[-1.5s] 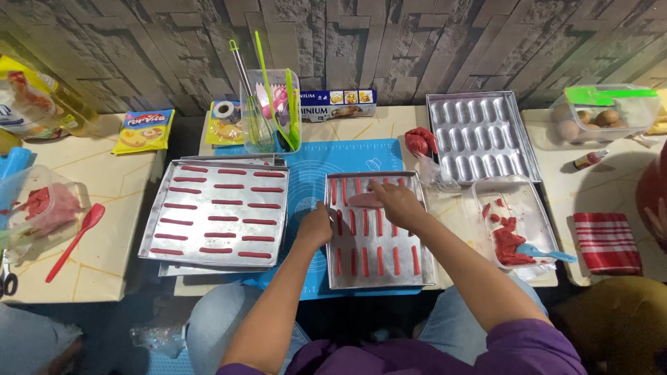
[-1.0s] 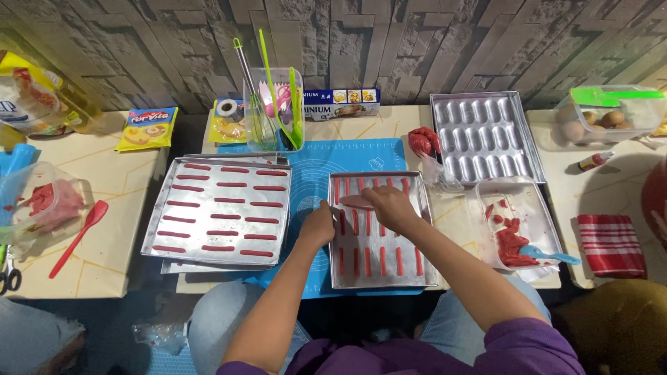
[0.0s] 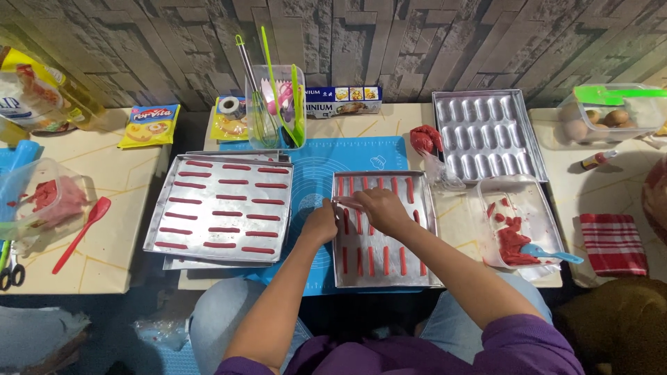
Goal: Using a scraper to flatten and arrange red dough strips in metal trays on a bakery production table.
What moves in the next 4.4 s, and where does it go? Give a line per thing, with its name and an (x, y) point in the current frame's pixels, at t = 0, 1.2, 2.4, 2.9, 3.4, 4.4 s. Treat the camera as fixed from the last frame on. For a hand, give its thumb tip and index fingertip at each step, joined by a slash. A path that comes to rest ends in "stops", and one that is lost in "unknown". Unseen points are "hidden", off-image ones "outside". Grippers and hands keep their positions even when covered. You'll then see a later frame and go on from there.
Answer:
metal tray with red dough strips: (384, 229) (388, 230) (381, 226) (378, 222) (379, 222) (374, 215)
pink plastic dough scraper: (349, 202) (352, 196) (370, 203) (382, 199) (379, 204) (388, 189)
right hand: (360, 201)/(354, 200) (365, 197)/(364, 193) (390, 196)/(383, 196) (400, 194)/(390, 195) (397, 197)/(386, 200) (406, 190)/(403, 192)

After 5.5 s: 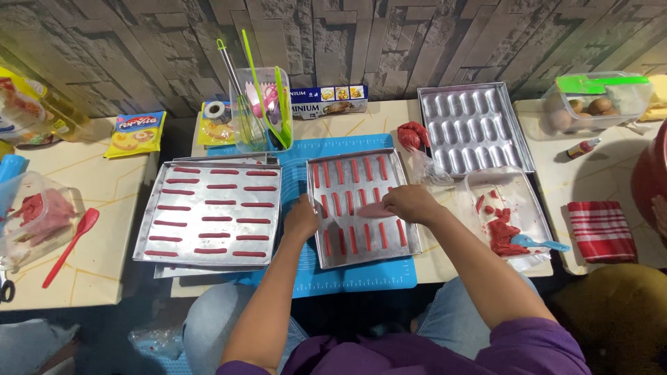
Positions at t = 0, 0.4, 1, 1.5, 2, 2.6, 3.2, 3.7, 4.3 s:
metal tray with red dough strips: (362, 207) (362, 208) (363, 208) (362, 207) (362, 207) (362, 208) (362, 201) (353, 174) (336, 148)
pink plastic dough scraper: (374, 210) (365, 210) (348, 217) (336, 216) (333, 218) (336, 227) (377, 184) (386, 157) (369, 170)
left hand: (317, 209)/(308, 201) (316, 211)/(309, 202) (314, 214)/(310, 203) (315, 212)/(311, 203) (315, 213)/(312, 199) (314, 211)/(309, 199) (324, 202)/(311, 197) (307, 158)/(305, 165) (281, 152)/(288, 141)
right hand: (389, 209)/(385, 211) (377, 210)/(373, 210) (365, 217)/(360, 215) (353, 218)/(347, 214) (349, 219)/(343, 215) (353, 229)/(347, 229) (393, 188)/(390, 185) (394, 164)/(397, 150) (406, 169)/(381, 165)

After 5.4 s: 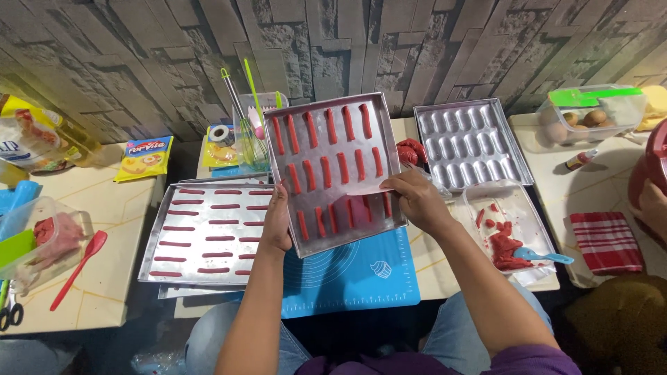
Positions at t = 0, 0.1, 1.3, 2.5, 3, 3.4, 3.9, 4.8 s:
metal tray with red dough strips: (336, 172) (334, 172) (316, 166) (332, 175) (320, 165) (319, 164) (327, 167) (352, 178)
pink plastic dough scraper: (366, 187) (365, 191) (354, 219) (333, 239) (405, 167) (387, 176) (399, 167) (410, 156)
left hand: (278, 173)/(287, 166) (277, 173)/(286, 165) (260, 172)/(269, 169) (283, 183)/(296, 178) (268, 182)/(280, 172) (267, 183)/(281, 174) (275, 180)/(285, 172) (302, 188)/(307, 173)
right hand: (406, 191)/(383, 187) (403, 194)/(381, 188) (374, 209)/(365, 212) (354, 226)/(344, 228) (411, 177)/(416, 174) (390, 183)/(396, 168) (402, 176)/(409, 172) (413, 168)/(417, 166)

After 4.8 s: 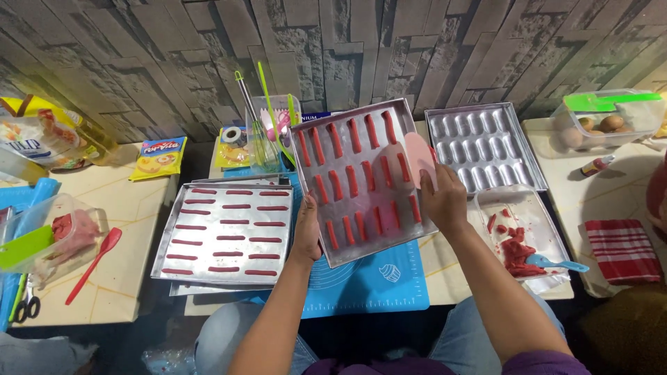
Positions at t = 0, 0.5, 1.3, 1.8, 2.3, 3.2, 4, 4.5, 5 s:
metal tray with red dough strips: (362, 180) (368, 184) (388, 199) (385, 199) (384, 199) (367, 186) (365, 184) (365, 184) (369, 188)
pink plastic dough scraper: (420, 159) (418, 165) (427, 154) (442, 150) (434, 152) (401, 170) (392, 176) (393, 176) (386, 181)
left hand: (312, 189)/(317, 174) (312, 194)/(322, 181) (341, 196)/(342, 181) (335, 197)/(340, 180) (333, 200)/(338, 184) (317, 196)/(319, 184) (316, 192)/(315, 185) (321, 190)/(319, 177) (321, 201)/(320, 188)
right hand: (423, 171)/(427, 169) (421, 176)/(426, 174) (430, 168)/(434, 169) (450, 159)/(448, 168) (438, 165)/(442, 168) (403, 182)/(407, 180) (395, 191)/(403, 189) (397, 190)/(403, 184) (387, 197)/(393, 191)

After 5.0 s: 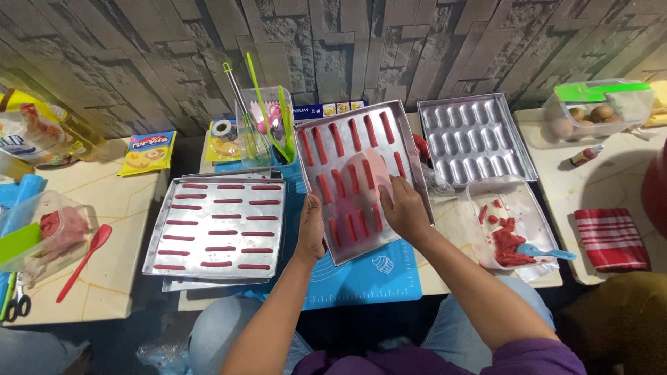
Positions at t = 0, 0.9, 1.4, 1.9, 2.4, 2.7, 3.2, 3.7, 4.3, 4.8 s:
metal tray with red dough strips: (362, 180) (360, 179) (358, 176) (358, 177) (335, 163) (322, 155) stops
pink plastic dough scraper: (378, 173) (374, 173) (388, 163) (378, 170) (364, 184) (356, 189) (362, 186) (358, 188) (379, 173) (364, 182)
left hand: (313, 194)/(312, 181) (317, 189)/(315, 173) (315, 187)/(312, 170) (316, 187)/(312, 171) (285, 179)/(286, 169) (273, 185)/(284, 171) stops
right hand: (380, 189)/(385, 183) (378, 187)/(384, 180) (390, 178)/(396, 172) (382, 185)/(388, 176) (365, 200)/(374, 193) (362, 202)/(367, 193) (366, 200)/(373, 195) (363, 200)/(368, 194) (389, 187)/(394, 190) (370, 195)/(377, 192)

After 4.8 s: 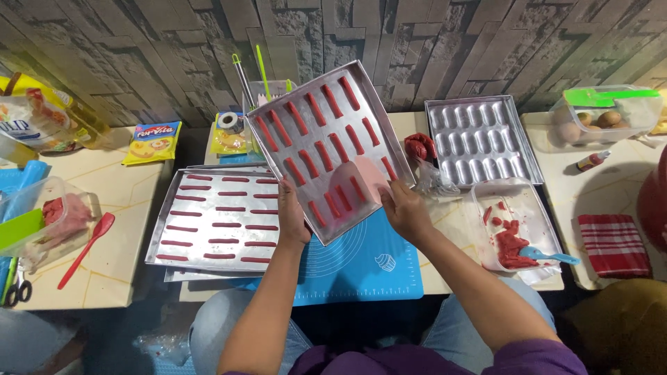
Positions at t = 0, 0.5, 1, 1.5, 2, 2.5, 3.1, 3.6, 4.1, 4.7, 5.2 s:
metal tray with red dough strips: (330, 151) (332, 152) (333, 151) (354, 164) (373, 176) (371, 178) (374, 179) (371, 175) (381, 184) (398, 196) (398, 194)
pink plastic dough scraper: (371, 179) (391, 166) (380, 173) (375, 174) (376, 173) (371, 179) (375, 175) (387, 166) (391, 163) (398, 157) (393, 159)
left hand: (280, 180)/(291, 163) (279, 182)/(293, 164) (280, 179)/(295, 162) (307, 181)/(315, 164) (326, 195)/(335, 174) (326, 200)/(331, 178) (333, 200)/(332, 176) (323, 197)/(323, 186) (331, 201)/(332, 182) (345, 208)/(351, 188) (349, 205)/(355, 183)
right hand: (376, 192)/(384, 189) (399, 179)/(403, 182) (386, 187)/(391, 185) (384, 191)/(388, 189) (379, 189)/(384, 185) (375, 194)/(378, 188) (380, 188)/(383, 184) (393, 180)/(394, 181) (394, 178)/(398, 178) (399, 173)/(403, 171) (398, 177)/(398, 174)

